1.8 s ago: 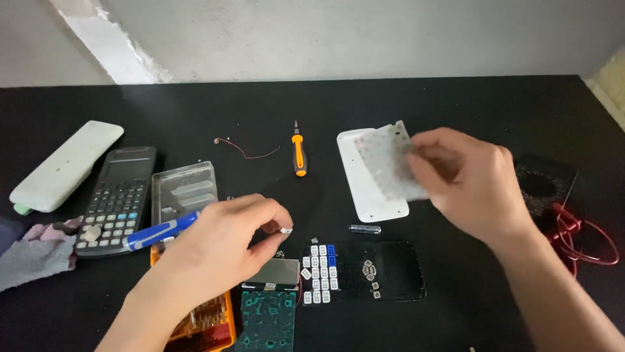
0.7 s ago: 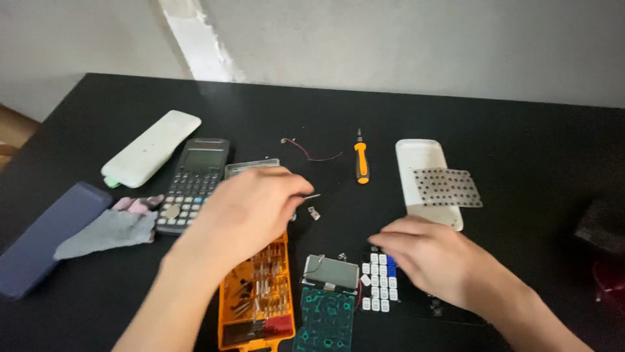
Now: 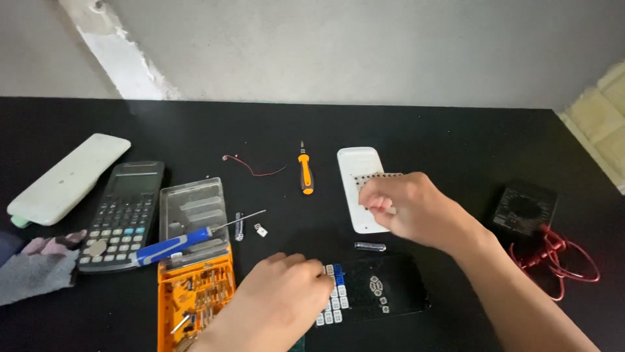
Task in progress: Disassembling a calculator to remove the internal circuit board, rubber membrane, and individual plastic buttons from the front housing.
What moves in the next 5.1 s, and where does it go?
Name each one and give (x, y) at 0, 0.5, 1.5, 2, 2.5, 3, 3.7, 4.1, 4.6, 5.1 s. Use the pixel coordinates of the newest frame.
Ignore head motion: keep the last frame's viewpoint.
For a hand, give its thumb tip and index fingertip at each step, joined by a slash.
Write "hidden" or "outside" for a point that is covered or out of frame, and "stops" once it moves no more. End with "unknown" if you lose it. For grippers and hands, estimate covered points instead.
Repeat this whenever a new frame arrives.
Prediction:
handful of small silver and black buttons: (377, 288) (377, 288) (377, 288) (377, 288) (377, 288) hidden hidden hidden hidden (331, 261)
left hand: (312, 295)/(314, 299) (311, 312)/(315, 298) (290, 276)/(305, 275) (169, 220)/(176, 208) (267, 193)/(286, 195) (342, 220)/(334, 254) (349, 243)/(343, 270) (342, 225)/(340, 250) (321, 204)/(327, 226) (319, 216)/(343, 231)
right hand: (371, 209)/(366, 212) (388, 260)/(382, 248) (366, 210)/(354, 204) (187, 205)/(167, 194) (257, 230)/(246, 228) (388, 327)/(372, 307) (377, 322)/(375, 317) (376, 314)/(377, 305) (376, 305)/(368, 297) (355, 263)/(351, 257)

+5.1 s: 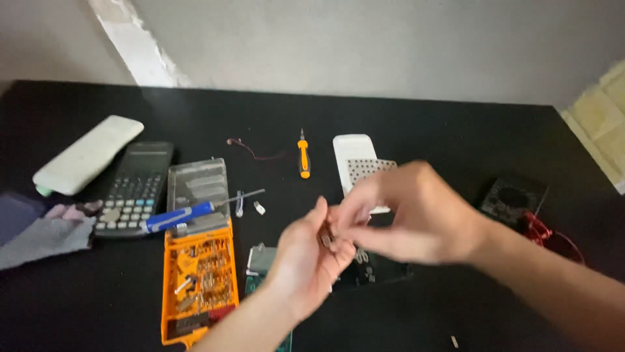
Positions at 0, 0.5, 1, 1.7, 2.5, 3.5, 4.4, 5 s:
handful of small silver and black buttons: (328, 241) (291, 212) (298, 215) (319, 234) (306, 219) (321, 241) hidden hidden
left hand: (318, 196)/(340, 210) (280, 169)/(301, 182) (286, 172)/(308, 187) (298, 188)/(328, 202) (296, 177)/(318, 195) (302, 196)/(340, 203) (277, 167)/(289, 200) (284, 170)/(300, 202)
right hand: (346, 233)/(342, 226) (359, 264)/(362, 269) (359, 263)/(355, 257) (333, 229)/(328, 224) (365, 262)/(355, 251) (353, 228)/(347, 222) (373, 253)/(373, 257) (364, 258)/(366, 266)

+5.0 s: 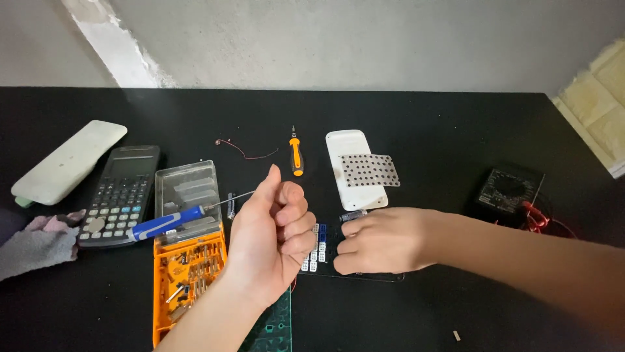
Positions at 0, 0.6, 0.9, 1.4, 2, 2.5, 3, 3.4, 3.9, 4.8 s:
handful of small silver and black buttons: hidden hidden (322, 243) hidden hidden hidden (336, 246) hidden hidden hidden
left hand: (275, 170)/(293, 202) (277, 172)/(293, 205) (299, 193)/(328, 204) (337, 213)/(324, 246) (331, 282)/(305, 260) (331, 283)/(307, 259) (337, 213)/(358, 215) (324, 189)/(330, 224) (352, 221)/(348, 259) (339, 210)/(334, 250)
right hand: (362, 255)/(364, 264) (365, 258)/(364, 258) (330, 236)/(327, 235) (368, 278)/(379, 281) (368, 276)/(371, 266) (373, 269)/(369, 269) (337, 251)/(351, 237) (369, 287)/(378, 276) (367, 271)/(374, 263) (364, 261)/(367, 247)

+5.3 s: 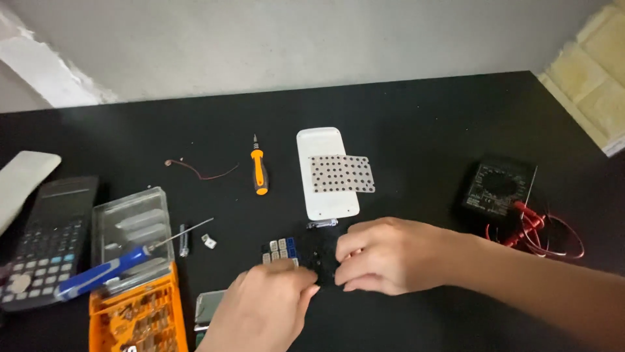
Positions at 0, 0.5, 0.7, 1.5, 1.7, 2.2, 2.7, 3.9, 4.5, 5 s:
left hand: (314, 284)/(309, 294) (295, 256)/(316, 261) (239, 209)/(283, 214) (61, 164)/(25, 278) (99, 167)/(65, 272) (117, 166)/(82, 265) (246, 220)/(288, 225) (178, 169)/(170, 243) (183, 168)/(175, 244) (249, 210)/(270, 235)
right hand: (346, 285)/(344, 282) (322, 243)/(324, 238) (255, 276)/(252, 274) (323, 276)/(318, 261) (318, 269)/(330, 270) (332, 255)/(339, 261) (313, 274)/(312, 269) (345, 249)/(347, 249) (318, 238)/(309, 249) (282, 253)/(278, 241)

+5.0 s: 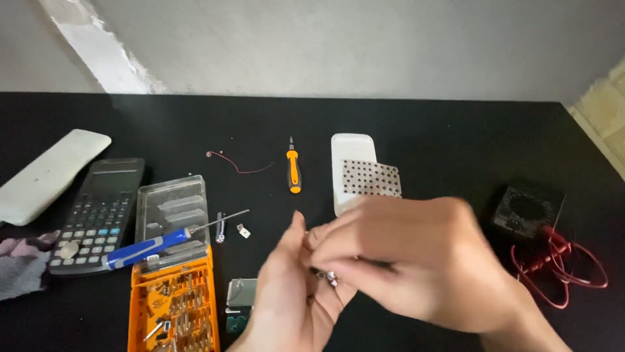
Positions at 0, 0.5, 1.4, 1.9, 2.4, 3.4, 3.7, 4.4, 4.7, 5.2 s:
black calculator front housing with keys: (337, 261) (337, 261) (334, 260) (333, 261) (343, 256) (343, 256) (340, 254) (341, 247) (342, 252) (341, 252)
handful of small silver and black buttons: (327, 277) hidden hidden hidden (250, 294) hidden hidden hidden hidden (213, 259)
left hand: (289, 206)/(308, 231) (236, 166)/(238, 231) (256, 172)/(261, 220) (226, 156)/(232, 211) (236, 223)/(262, 245) (268, 202)/(244, 256) (280, 219)/(257, 274) (345, 286)/(327, 295) (335, 287)/(333, 284) (214, 240)/(215, 255)
right hand: (338, 244)/(337, 233) (339, 257)/(360, 255) (336, 260)/(348, 262) (329, 275)/(344, 276) (318, 242)/(296, 220) (349, 261)/(346, 248) (351, 279)/(347, 264) (354, 271)/(352, 266) (355, 261)/(351, 251) (335, 231)/(335, 225)

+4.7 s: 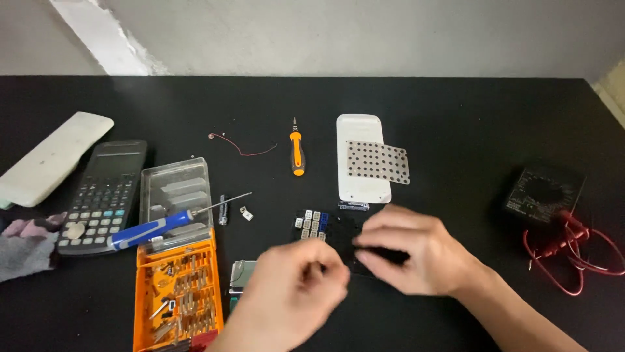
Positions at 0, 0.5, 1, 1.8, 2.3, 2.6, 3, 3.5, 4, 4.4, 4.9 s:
handful of small silver and black buttons: hidden (212, 249) hidden hidden hidden hidden (303, 279) hidden hidden hidden hidden
left hand: (337, 279)/(335, 275) (213, 230)/(213, 244) (342, 288)/(319, 283) (335, 281)/(318, 275) (332, 279)/(315, 282) (320, 251)/(309, 274) (297, 231)/(307, 264) (353, 261)/(324, 272) (335, 264)/(335, 265) (198, 183)/(192, 207) (188, 154)/(181, 188)
right hand: (357, 252)/(353, 242) (338, 221)/(338, 216) (345, 224)/(341, 217) (401, 200)/(396, 189) (374, 248)/(360, 244) (330, 291)/(335, 277) (345, 252)/(340, 237) (353, 228)/(351, 222) (351, 226)/(348, 221) (354, 264)/(341, 223) unknown

